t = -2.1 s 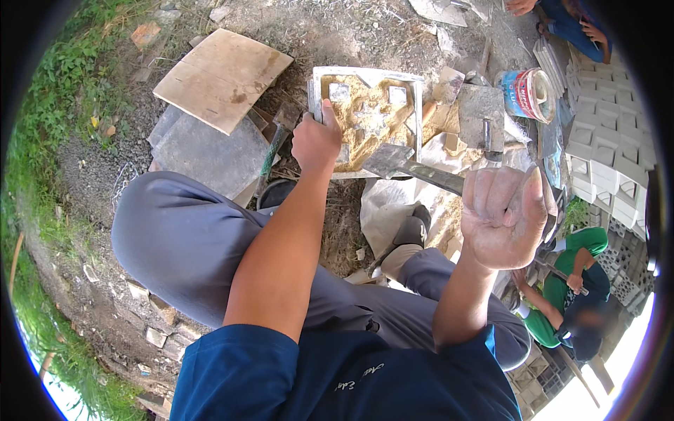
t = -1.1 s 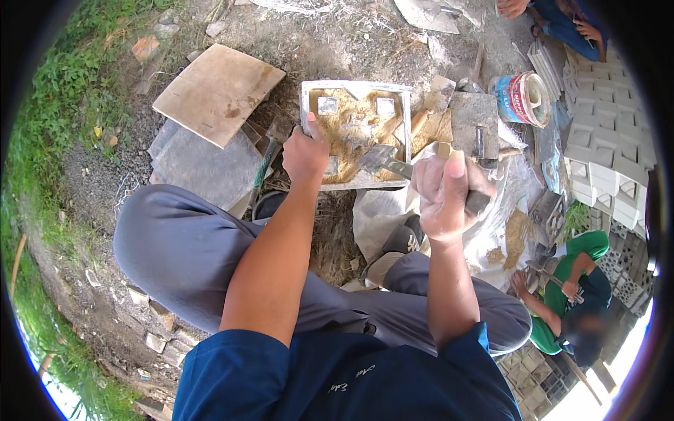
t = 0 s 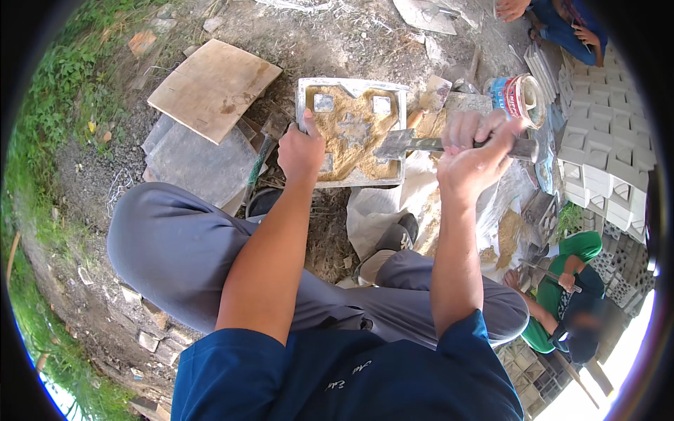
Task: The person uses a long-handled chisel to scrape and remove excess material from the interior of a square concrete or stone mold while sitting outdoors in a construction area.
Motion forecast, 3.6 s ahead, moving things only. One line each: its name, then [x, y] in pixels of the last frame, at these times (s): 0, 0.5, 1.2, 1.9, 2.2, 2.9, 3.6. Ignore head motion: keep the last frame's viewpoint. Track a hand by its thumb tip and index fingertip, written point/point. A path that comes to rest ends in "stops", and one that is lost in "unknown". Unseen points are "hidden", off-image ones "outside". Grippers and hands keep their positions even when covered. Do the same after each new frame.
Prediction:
long metal chisel: [436, 145] [426, 178] [403, 184] [415, 186] [418, 181] [417, 181] [413, 178]
right hand: [518, 125]/[482, 145] [568, 217]/[497, 219] [496, 220]/[460, 229] [515, 214]/[476, 230] [513, 202]/[476, 215] [506, 192]/[469, 216] [500, 185]/[466, 213]

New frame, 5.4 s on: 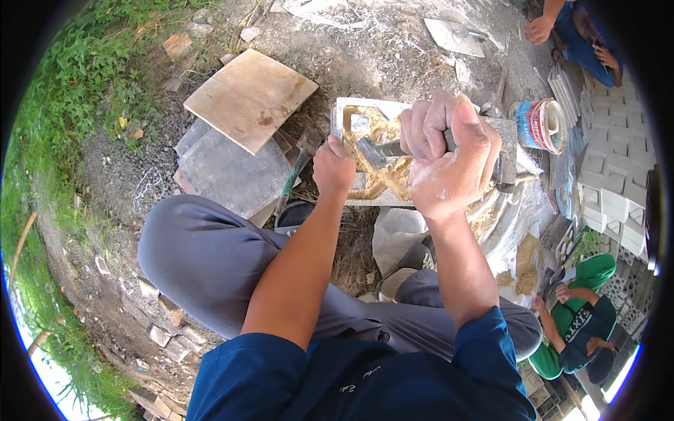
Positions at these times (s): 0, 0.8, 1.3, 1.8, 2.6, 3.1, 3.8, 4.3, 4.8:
long metal chisel: [396, 148] [368, 130] [379, 143] [406, 161] [377, 196] [375, 184] [374, 176] [369, 182] [360, 180]
left hand: [333, 136]/[339, 146] [333, 136]/[339, 144] [336, 134]/[342, 145] [315, 135]/[338, 128] [315, 155]/[334, 158] [323, 156]/[334, 162] stops
right hand: [459, 96]/[438, 145] [411, 58]/[405, 105] [443, 88]/[425, 138] [517, 102]/[470, 166] [462, 149]/[439, 197] [460, 148]/[437, 194] [459, 154]/[439, 195] [432, 141]/[426, 193] [421, 136]/[413, 186]

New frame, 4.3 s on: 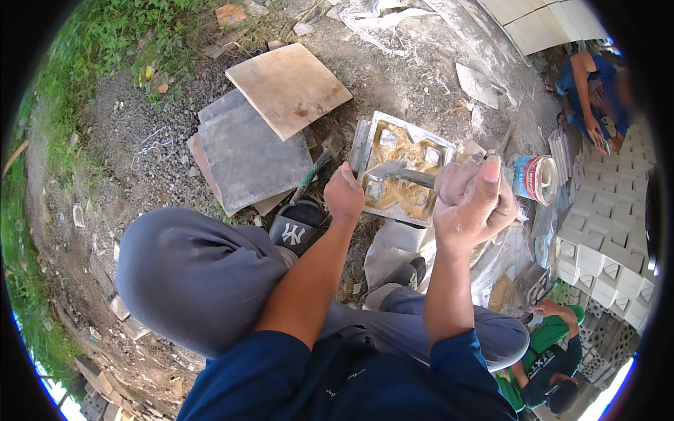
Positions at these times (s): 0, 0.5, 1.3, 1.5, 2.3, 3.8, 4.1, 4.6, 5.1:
long metal chisel: [423, 179] [417, 176] [427, 205] [414, 213] [409, 200] [421, 182] [422, 182] [421, 175] [429, 178]
right hand: [483, 157]/[464, 198] [476, 151]/[455, 190] [500, 210]/[488, 223] [487, 218]/[484, 216] [467, 192]/[474, 185] [485, 139]/[461, 182] [482, 141]/[458, 185] [482, 134]/[457, 177] [477, 133]/[456, 172]

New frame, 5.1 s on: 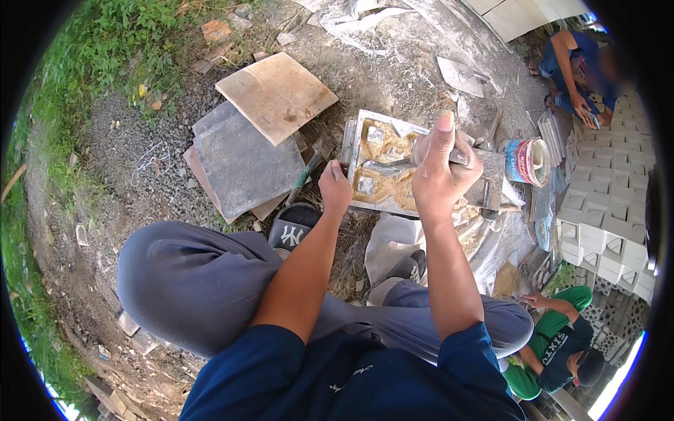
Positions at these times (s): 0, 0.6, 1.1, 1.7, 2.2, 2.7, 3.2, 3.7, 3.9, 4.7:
long metal chisel: [406, 164] [409, 158] [393, 166] [406, 166] [412, 170] [409, 170] [406, 171] [411, 173] [421, 179] [424, 189]
right hand: [447, 116]/[432, 156] [452, 103]/[434, 145] [432, 107]/[414, 147] [454, 113]/[439, 161] [453, 123]/[437, 167] [439, 119]/[428, 166] [442, 123]/[427, 168] [461, 131]/[438, 165] [470, 149]/[448, 171] [481, 157]/[460, 190]

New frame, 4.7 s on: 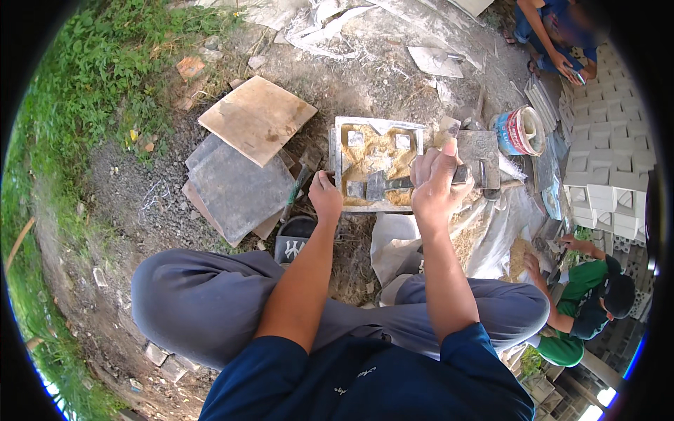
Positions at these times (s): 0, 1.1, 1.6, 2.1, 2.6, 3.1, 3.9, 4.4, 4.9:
long metal chisel: [402, 183] [392, 177] [393, 176] [393, 184] [391, 180] [387, 176] [377, 164] [369, 161] [365, 164]
right hand: [455, 140]/[441, 178] [432, 132]/[424, 172] [443, 133]/[431, 172] [430, 138]/[423, 173] [425, 139]/[419, 177] [414, 135]/[415, 174] [391, 120]/[400, 160] [372, 123]/[384, 156] [356, 139]/[377, 160]

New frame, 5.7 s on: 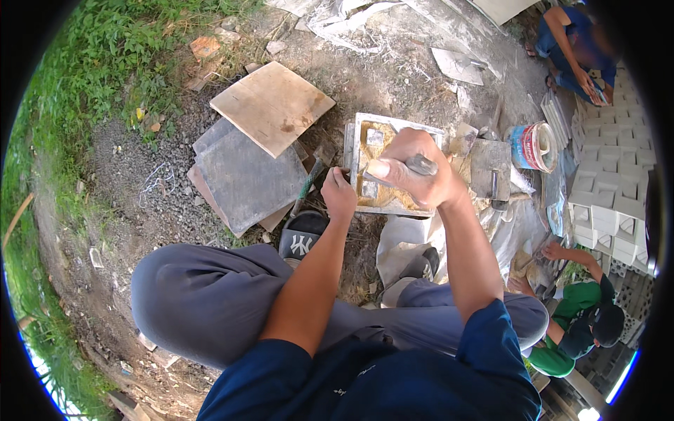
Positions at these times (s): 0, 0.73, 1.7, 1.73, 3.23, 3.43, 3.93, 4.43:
long metal chisel: [388, 177] [388, 175] [410, 182] [409, 183] [383, 129] [380, 124] [404, 123] [437, 127]
left hand: [335, 169]/[344, 173] [334, 168]/[343, 173] [335, 167]/[343, 172] [335, 167]/[344, 172] [347, 155]/[348, 163] stops
right hand: [369, 191]/[375, 180] [477, 171]/[419, 173] [474, 176]/[437, 177] [468, 171]/[435, 175] [409, 84]/[404, 111] [409, 82]/[406, 111] [477, 97]/[446, 113] [516, 123]/[491, 119]

